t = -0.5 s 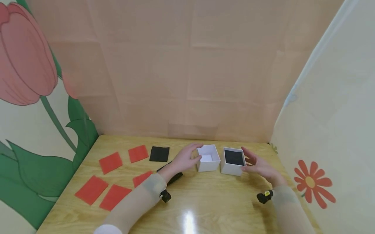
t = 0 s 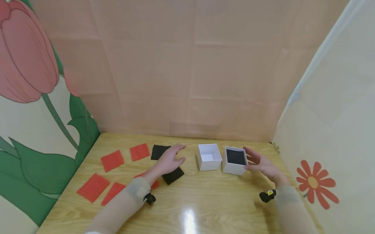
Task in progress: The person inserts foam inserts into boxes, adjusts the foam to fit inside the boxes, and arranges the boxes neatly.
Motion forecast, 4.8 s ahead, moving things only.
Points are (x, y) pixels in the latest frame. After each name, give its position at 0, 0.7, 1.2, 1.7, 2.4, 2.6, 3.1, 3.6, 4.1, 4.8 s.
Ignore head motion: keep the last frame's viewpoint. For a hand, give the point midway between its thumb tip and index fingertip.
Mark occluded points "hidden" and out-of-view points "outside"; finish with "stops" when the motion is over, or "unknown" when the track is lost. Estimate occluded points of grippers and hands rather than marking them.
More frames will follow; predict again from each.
left hand: (193, 153) (184, 159) (181, 165) (181, 170) stops

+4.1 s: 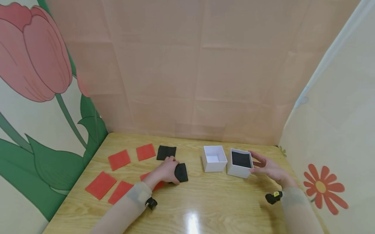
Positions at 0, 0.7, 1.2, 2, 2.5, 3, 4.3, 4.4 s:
black foam square: (180, 172) (180, 171) (181, 166) (185, 159) (196, 155) (209, 155) (230, 155) (232, 155)
left hand: (187, 174) (186, 172) (188, 167) (192, 159) (203, 155) (216, 155) (236, 156) (239, 155)

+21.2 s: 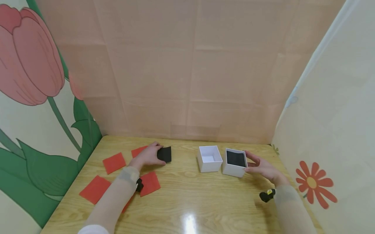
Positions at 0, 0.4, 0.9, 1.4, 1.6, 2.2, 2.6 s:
black foam square: (164, 154) (166, 155) (170, 155) (180, 154) (187, 153) (211, 153) (225, 154)
left hand: (171, 155) (173, 156) (178, 155) (189, 155) (197, 154) (220, 154) (234, 155)

